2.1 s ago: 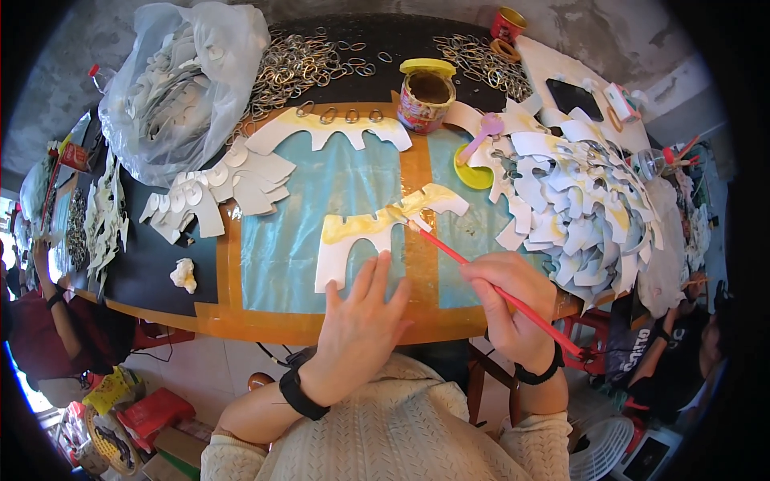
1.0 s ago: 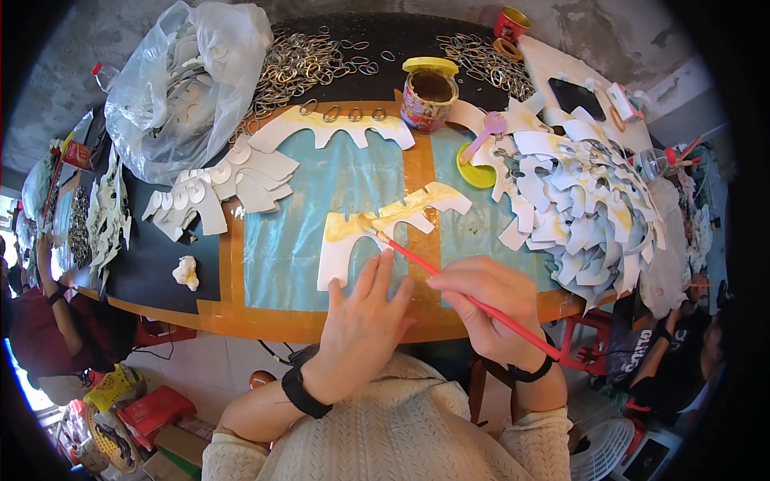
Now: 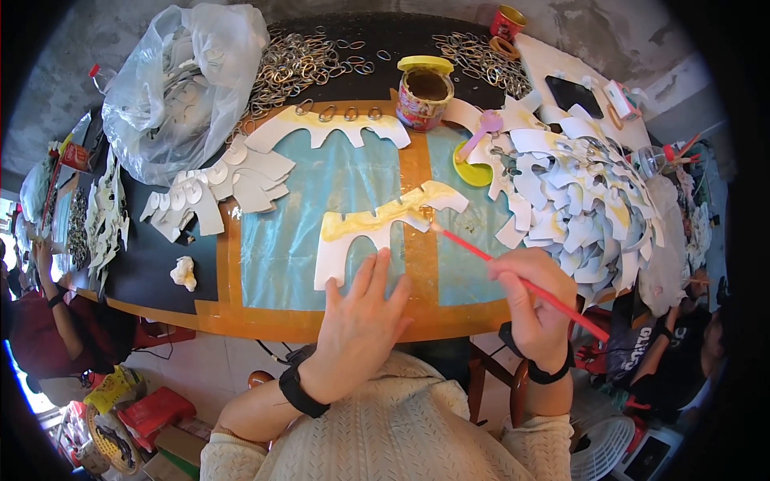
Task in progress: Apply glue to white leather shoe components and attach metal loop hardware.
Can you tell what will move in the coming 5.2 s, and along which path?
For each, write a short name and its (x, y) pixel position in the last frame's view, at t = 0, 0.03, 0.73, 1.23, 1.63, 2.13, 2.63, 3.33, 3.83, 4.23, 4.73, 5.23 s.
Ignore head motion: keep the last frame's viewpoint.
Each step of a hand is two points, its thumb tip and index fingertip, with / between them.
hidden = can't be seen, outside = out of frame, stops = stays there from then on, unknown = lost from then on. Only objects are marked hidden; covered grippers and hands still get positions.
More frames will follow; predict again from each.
red-handled glue brush: (517, 274) (510, 280) (529, 257) (489, 281) (519, 259) (546, 241) (591, 198) (487, 135) stops
left hand: (400, 321)/(404, 280) (400, 321)/(404, 280) (400, 321)/(402, 280) (400, 321)/(403, 279) (400, 321)/(403, 281) (401, 320)/(403, 281) (400, 318)/(402, 278) (403, 316)/(402, 280) (402, 325)/(401, 283) (396, 320)/(388, 275) (363, 321)/(354, 279) (363, 327)/(354, 284)
right hand: (506, 268)/(499, 260) (501, 271)/(494, 264) (516, 259)/(507, 254) (475, 276)/(465, 270) (508, 255)/(496, 251) (548, 237)/(534, 233) (587, 202)/(581, 187) (509, 72)/(508, 60) (502, 55)/(506, 61) (675, 197)/(674, 159) (355, 199)/(349, 191) (355, 201)/(357, 199)

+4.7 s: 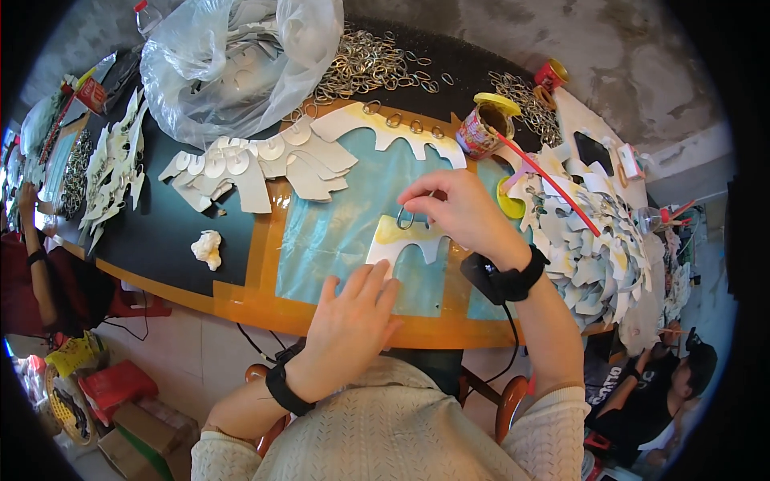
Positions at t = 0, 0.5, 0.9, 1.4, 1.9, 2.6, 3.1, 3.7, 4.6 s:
oval metal loop: hidden hidden hidden hidden hidden hidden hidden (535, 323) (425, 220)
left hand: (392, 325)/(394, 283) (392, 331)/(392, 288) (393, 331)/(395, 288) (392, 329)/(394, 287) (391, 330)/(394, 286) (384, 328)/(387, 287) (380, 331)/(384, 288) (412, 325)/(418, 282) (427, 325)/(430, 279)
right hand: (411, 207)/(404, 198) (403, 209)/(403, 207) (402, 208)/(401, 207) (406, 214)/(407, 206) (401, 227)/(404, 216) (550, 188)/(551, 190) (507, 120)/(512, 123) (558, 300)/(557, 289) (428, 211)/(427, 203)

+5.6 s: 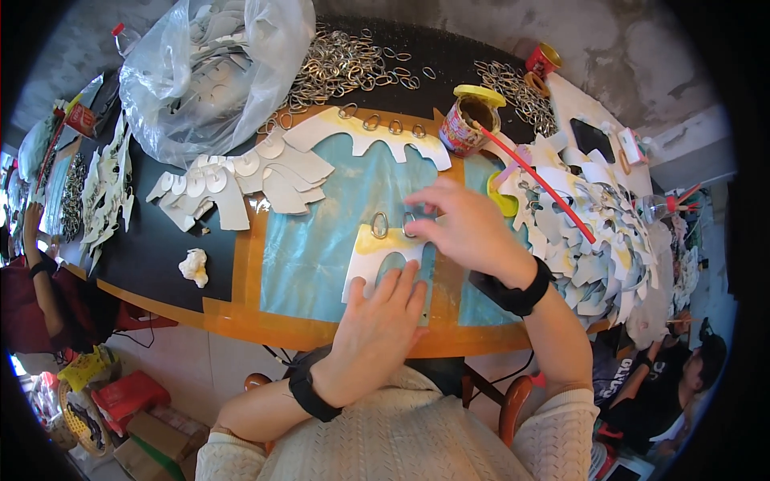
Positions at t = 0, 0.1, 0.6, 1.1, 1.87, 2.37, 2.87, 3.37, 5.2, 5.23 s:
oval metal loop: hidden hidden hidden (347, 159) (435, 219) stops
right hand: (413, 225)/(412, 207) (409, 196)/(410, 180) (370, 88)/(376, 80) (357, 141)/(360, 134) (433, 212)/(435, 211) (430, 213)/(430, 210) (438, 227)/(434, 214) (438, 226)/(435, 218) (473, 205)/(471, 204) (468, 203)/(467, 202)

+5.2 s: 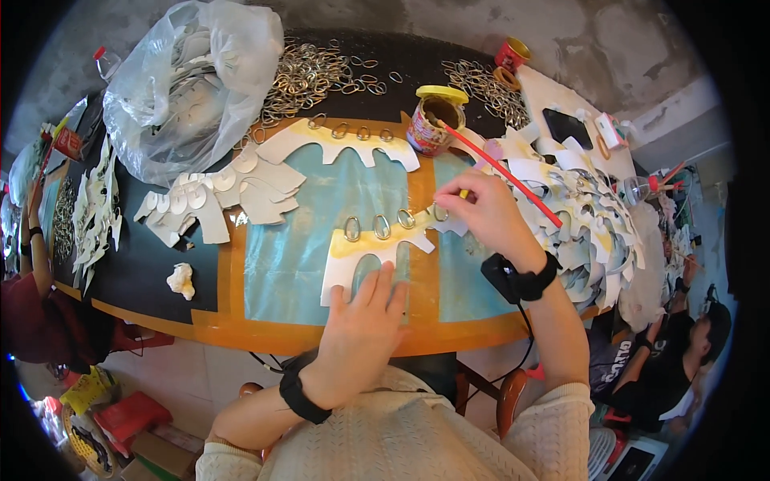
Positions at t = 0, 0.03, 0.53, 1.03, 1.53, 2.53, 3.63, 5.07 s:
white leather piece with yellow glue stripe: (386, 240) (386, 240) (386, 240) (386, 240) (386, 240) (385, 238) (386, 239) (356, 190)
oval metal loop: (353, 228) (353, 228) (353, 228) (353, 228) (353, 228) (353, 228) (354, 229) (333, 174)
oval metal loop: (381, 226) (381, 226) (381, 226) (381, 226) (381, 226) (381, 226) (383, 228) (359, 179)
oval metal loop: (405, 219) (405, 219) (405, 219) (405, 219) (405, 219) (405, 219) (405, 217) (384, 178)
oval metal loop: (439, 210) (436, 210) (426, 209) (424, 210) (424, 210) (422, 206) (421, 201) (406, 173)
right hand: (446, 203)/(444, 202) (440, 202)/(440, 202) (428, 198)/(424, 194) (430, 216)/(424, 205) (427, 217)/(423, 206) (470, 213)/(467, 214) (457, 203)/(459, 205) (453, 192)/(440, 186)

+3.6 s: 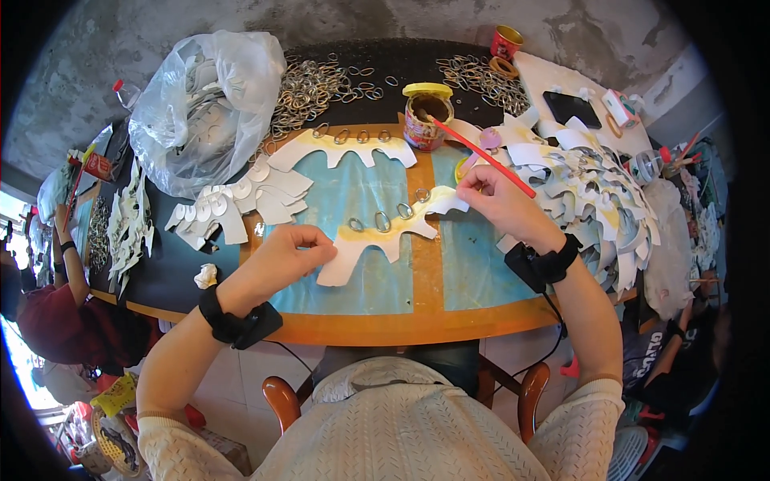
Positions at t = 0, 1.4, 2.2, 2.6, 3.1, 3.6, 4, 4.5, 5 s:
white leather piece with yellow glue stripe: (389, 232) (362, 190) stops
oval metal loop: (356, 225) (338, 176) stops
oval metal loop: (383, 221) (363, 179) stops
oval metal loop: (405, 210) (388, 177) stops
oval metal loop: (422, 195) (409, 170) stops
plain white notched leather piece: hidden hidden (248, 187) (178, 132) (318, 331) (407, 269) (413, 267) (412, 272) (414, 277)
plain white notched leather piece: hidden hidden (248, 177) (180, 125) (324, 312) (410, 277) (409, 276) (410, 282) (415, 284)
left hand: (335, 251)/(329, 262) (273, 181)/(278, 188) (220, 183)/(215, 178) (142, 168)/(146, 155) (220, 400)/(226, 372) (294, 275)/(317, 260) unknown
right hand: (457, 193)/(461, 195) (455, 184)/(443, 179) (482, 216)/(472, 200) (478, 237)/(468, 222) (445, 261)/(422, 226) (461, 234)/(452, 212) (471, 238)/(459, 217) (472, 245)/(461, 230) (480, 247)/(469, 234)

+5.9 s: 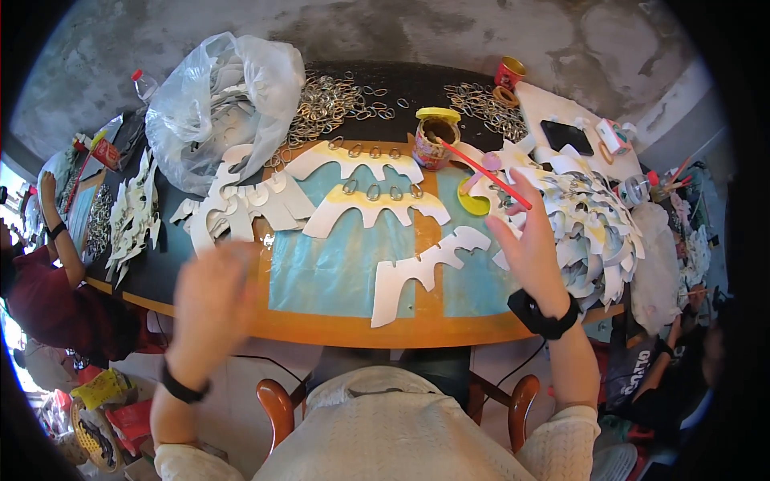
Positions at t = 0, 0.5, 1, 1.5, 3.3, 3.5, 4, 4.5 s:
red-handled glue brush: (484, 170) (496, 106) (518, 125) (516, 125) (613, 92) (618, 90) (536, 256) (470, 300)
left hand: (253, 286)/(250, 250) (381, 339)/(384, 304) stops
right hand: (494, 217)/(504, 175) (490, 100)/(486, 102) (516, 122)/(507, 117) (511, 128)/(501, 122) (639, 158)/(632, 127) (644, 149)/(637, 116) (577, 280)/(565, 269) (503, 320)/(494, 312)

